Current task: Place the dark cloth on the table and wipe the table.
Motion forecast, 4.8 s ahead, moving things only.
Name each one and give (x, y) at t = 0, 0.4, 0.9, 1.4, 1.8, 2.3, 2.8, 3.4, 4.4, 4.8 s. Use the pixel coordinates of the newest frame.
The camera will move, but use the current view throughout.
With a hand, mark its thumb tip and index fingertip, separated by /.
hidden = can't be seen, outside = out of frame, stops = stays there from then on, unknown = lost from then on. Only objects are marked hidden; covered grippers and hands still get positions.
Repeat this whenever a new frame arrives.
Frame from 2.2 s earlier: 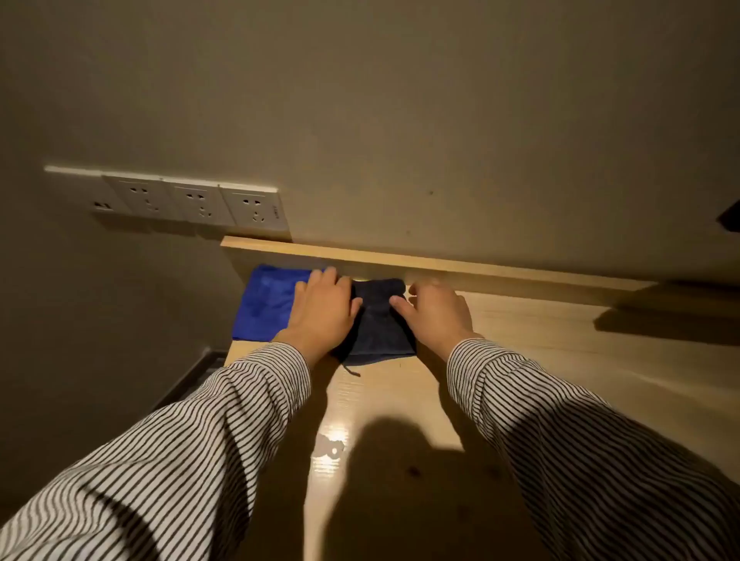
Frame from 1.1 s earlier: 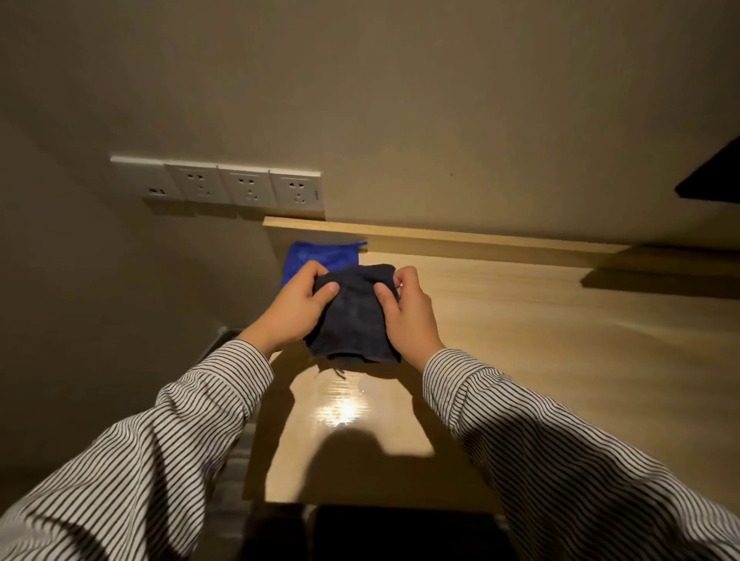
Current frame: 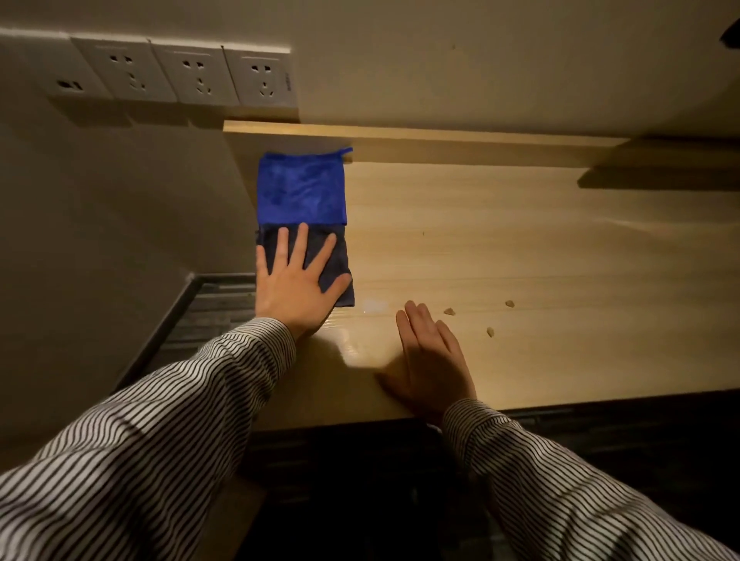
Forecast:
dark navy cloth: (306, 266) (310, 300) (314, 367) (360, 401) (388, 215) (394, 188) (392, 226) (384, 312) (436, 408) (439, 229)
left hand: (346, 271)/(328, 232) (349, 309)/(332, 266) (342, 374)/(327, 333) (363, 406)/(364, 386) (375, 193)/(385, 210) (429, 197)/(416, 168) (426, 243)/(420, 207) (422, 329)/(413, 286) (456, 423)/(447, 389) (444, 201)/(452, 218)
right hand: (374, 369)/(404, 315) (379, 368)/(405, 310) (388, 371)/(401, 320) (486, 345)/(531, 291) (479, 343)/(529, 293) (475, 340)/(526, 295) (480, 341)/(529, 294) (481, 346)/(530, 296) stops

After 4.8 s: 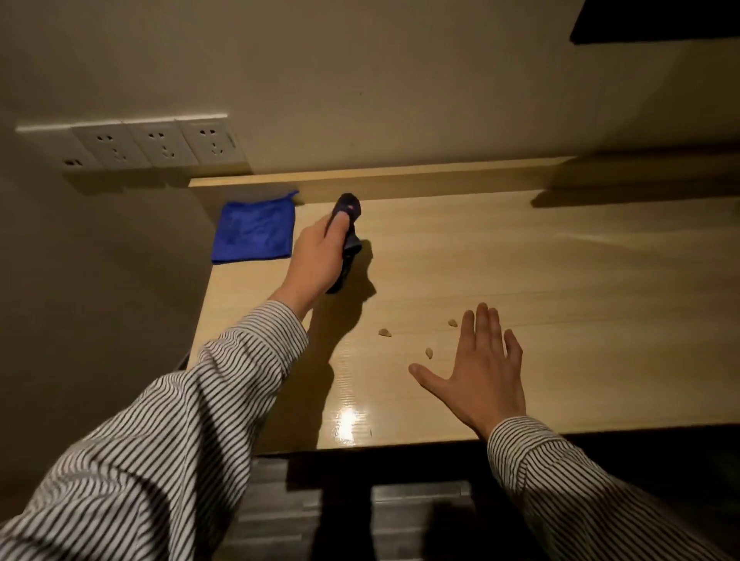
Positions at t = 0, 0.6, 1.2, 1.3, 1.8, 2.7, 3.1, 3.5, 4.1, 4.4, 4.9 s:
dark navy cloth: (347, 241) (380, 220) (371, 220) (370, 220) (375, 232) (382, 379) (382, 443) (403, 403) (423, 209) (427, 214) (438, 255)
left hand: (344, 214)/(359, 230) (376, 244)/(368, 214) (334, 288)/(324, 258) (335, 291)/(323, 259) (334, 285)/(324, 256) (326, 299)/(324, 276) (355, 323)/(352, 293) (371, 303)/(362, 273) (377, 301)/(361, 268) stops
right hand: (415, 360)/(474, 311) (419, 342)/(471, 302) (352, 232)/(352, 208) (352, 235)/(351, 209) (353, 251)/(350, 222) (364, 399)/(348, 366) (367, 462)/(355, 435) (399, 371)/(388, 389) (416, 204)/(420, 206) (417, 226)/(403, 210) (428, 269)/(407, 250)

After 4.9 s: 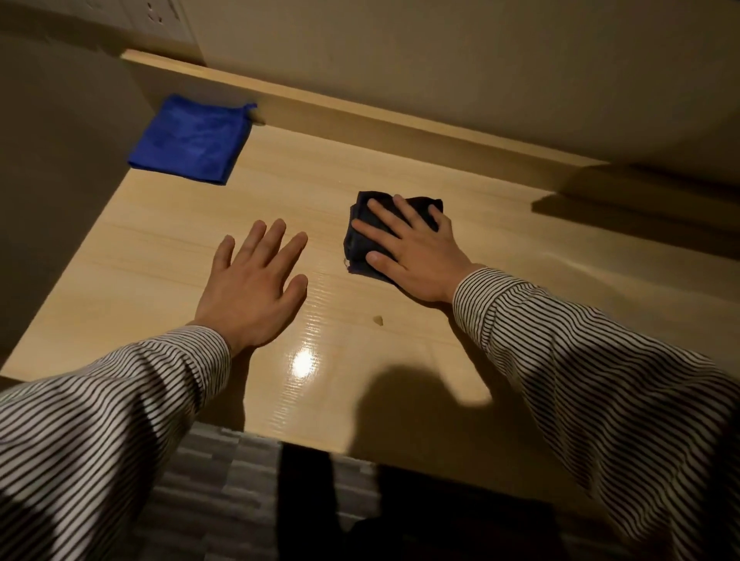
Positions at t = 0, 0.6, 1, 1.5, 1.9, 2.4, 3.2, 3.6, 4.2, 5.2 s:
dark navy cloth: (391, 236) (354, 387) (338, 432) (463, 244) (449, 192) (449, 262) (431, 429) (506, 347) (503, 212) (511, 364)
small tan crumb: (378, 320) (342, 454) hidden hidden hidden hidden hidden hidden hidden hidden
left hand: (301, 271)/(298, 228) (290, 300)/(293, 261) (317, 340)/(325, 290) (377, 301)/(369, 252) (378, 299)/(370, 251) (377, 297)/(369, 250) (412, 318)/(407, 266) (444, 327)/(437, 277) stops
right hand: (371, 250)/(360, 219) (328, 419)/(312, 373) (328, 457)/(334, 429) (462, 242)/(462, 234) (432, 208)/(424, 182) (432, 289)/(419, 251) (419, 477)/(405, 432) (523, 366)/(508, 341) (496, 211)/(483, 188) (491, 400)/(480, 350)

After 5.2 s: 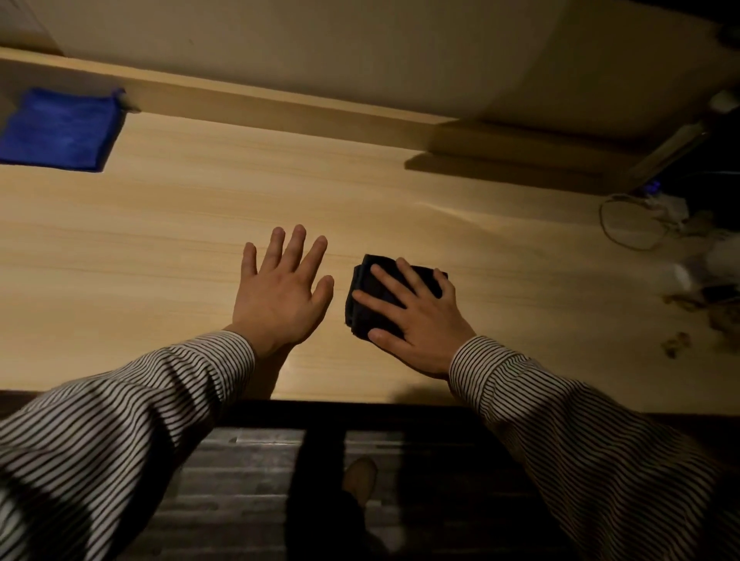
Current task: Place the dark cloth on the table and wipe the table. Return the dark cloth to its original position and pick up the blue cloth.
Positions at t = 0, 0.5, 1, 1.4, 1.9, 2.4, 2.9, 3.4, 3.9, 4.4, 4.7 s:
dark navy cloth: (393, 298) (386, 362) (297, 296) (239, 188) (167, 148) (181, 156) stops
bright blue cloth: (59, 131) (59, 131) (59, 131) (59, 131) (59, 131) (59, 131) (68, 132) (56, 150) (9, 254) outside outside
left hand: (328, 273)/(318, 234) (318, 290)/(306, 249) (301, 280)/(319, 274) (193, 153)/(217, 153) (111, 105)/(131, 104) (113, 118)/(110, 100) (87, 132)/(102, 104) (79, 158)/(97, 124) (27, 266)/(46, 217) (6, 349)/(18, 298) outside/(24, 331)
right hand: (372, 328)/(360, 288) (376, 396)/(361, 358) (297, 330)/(293, 253) (294, 141)/(256, 182) (193, 108)/(184, 107) (206, 140)/(224, 121) (126, 268)/(172, 211) (134, 263)/(176, 215) (120, 260)/(169, 214) (162, 316)/(206, 266) (163, 317)/(204, 267)

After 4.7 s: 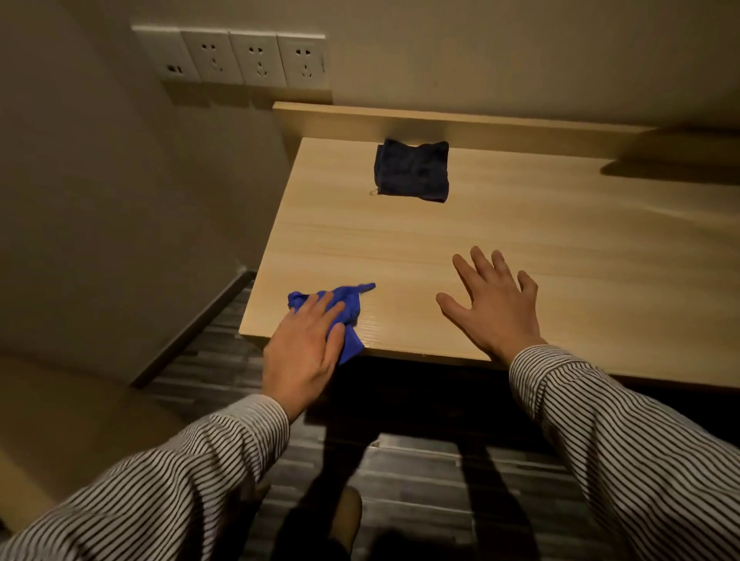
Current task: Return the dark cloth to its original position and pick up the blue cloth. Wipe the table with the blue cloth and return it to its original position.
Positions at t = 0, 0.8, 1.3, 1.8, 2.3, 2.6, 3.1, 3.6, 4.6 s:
bright blue cloth: (328, 320) (372, 210) (369, 221) (373, 233) (373, 247) (373, 284) (385, 333) (394, 206) (424, 289)
left hand: (342, 323)/(341, 301) (395, 222)/(393, 195) (322, 233)/(317, 206) (324, 233)/(317, 204) (323, 233)/(317, 205) (323, 234)/(317, 207) (359, 239)/(352, 208) (365, 249)/(355, 219) (368, 250)/(356, 219)
right hand: (442, 292)/(459, 256) (442, 293)/(458, 259) (340, 224)/(343, 195) (342, 238)/(350, 202) (340, 265)/(348, 218) (339, 306)/(348, 253) (371, 354)/(362, 317) (390, 213)/(388, 192) (405, 313)/(391, 276)

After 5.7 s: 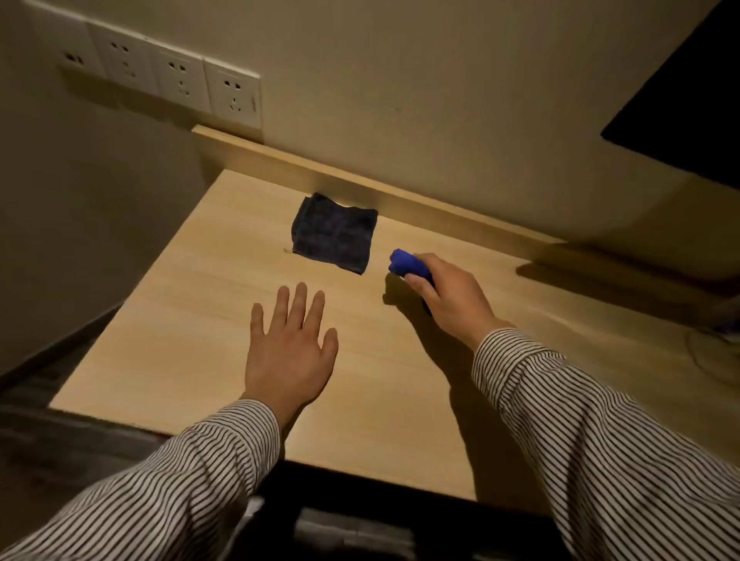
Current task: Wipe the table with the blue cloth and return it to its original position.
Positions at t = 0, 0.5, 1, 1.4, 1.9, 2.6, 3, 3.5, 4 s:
bright blue cloth: (412, 268) (412, 241) (406, 262) (396, 342) (387, 448) (470, 268) (468, 257) (465, 298) (465, 428)
left hand: (330, 325)/(316, 287) (330, 327)/(316, 288) (330, 326)/(316, 288) (332, 326)/(317, 288) (328, 334)/(311, 290) (400, 351)/(380, 308) stops
right hand: (409, 274)/(409, 258) (398, 248)/(389, 224) (389, 279)/(375, 250) (376, 367)/(361, 328) (368, 479)/(351, 437) (467, 269)/(460, 254) (456, 265)/(441, 245) (451, 314)/(435, 286) (446, 459)/(427, 412)

